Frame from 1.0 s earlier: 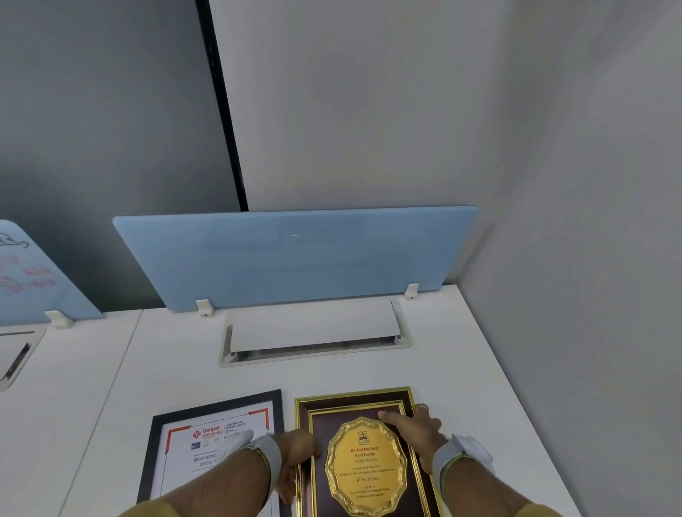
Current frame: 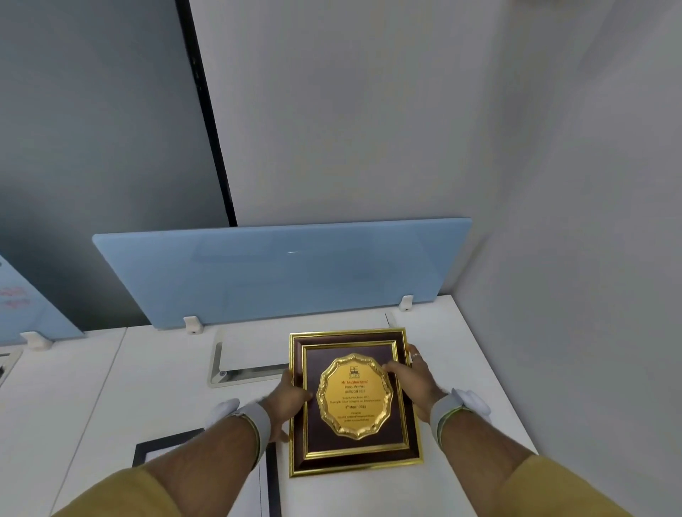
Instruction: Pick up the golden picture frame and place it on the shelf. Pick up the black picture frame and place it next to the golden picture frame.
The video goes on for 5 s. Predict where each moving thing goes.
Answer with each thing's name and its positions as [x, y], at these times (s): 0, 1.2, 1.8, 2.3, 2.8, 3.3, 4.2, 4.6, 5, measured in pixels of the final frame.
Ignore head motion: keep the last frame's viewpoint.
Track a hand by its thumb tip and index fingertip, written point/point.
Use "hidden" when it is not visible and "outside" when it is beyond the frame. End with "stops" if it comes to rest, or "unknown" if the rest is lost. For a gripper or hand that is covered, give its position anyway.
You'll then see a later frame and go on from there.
golden picture frame: [355, 399] [345, 307] [354, 314] stops
black picture frame: [202, 501] [202, 501] [202, 501] [202, 501] [202, 501] [202, 501] outside [222, 497] [233, 467]
left hand: [312, 392]/[302, 370] [302, 313]/[289, 285] [314, 322]/[299, 296] [309, 321]/[295, 304] [270, 341]/[261, 329] [163, 474]/[157, 471] outside [149, 515]/[130, 510] [153, 489]/[157, 479]
right hand: [387, 366]/[395, 347] [377, 283]/[399, 265] [383, 290]/[406, 278] [385, 291]/[409, 277] [341, 308]/[359, 289] [279, 446]/[305, 418] outside/[260, 488] [236, 488]/[270, 466] [239, 463]/[285, 427]

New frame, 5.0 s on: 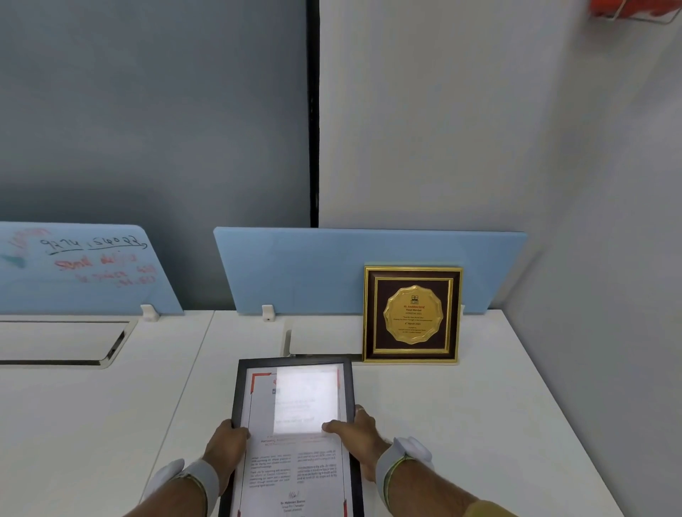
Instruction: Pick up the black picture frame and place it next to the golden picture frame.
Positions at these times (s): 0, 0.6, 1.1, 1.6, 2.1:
black picture frame: [294, 443] [302, 376] [304, 333] [303, 313] [313, 311]
left hand: [244, 437]/[244, 432] [255, 362]/[255, 351] [261, 320]/[262, 308] [261, 302]/[256, 287] [268, 300]/[264, 282]
right hand: [316, 424]/[348, 407] [330, 352]/[350, 336] [333, 315]/[363, 300] [333, 298]/[350, 282] [341, 292]/[358, 283]

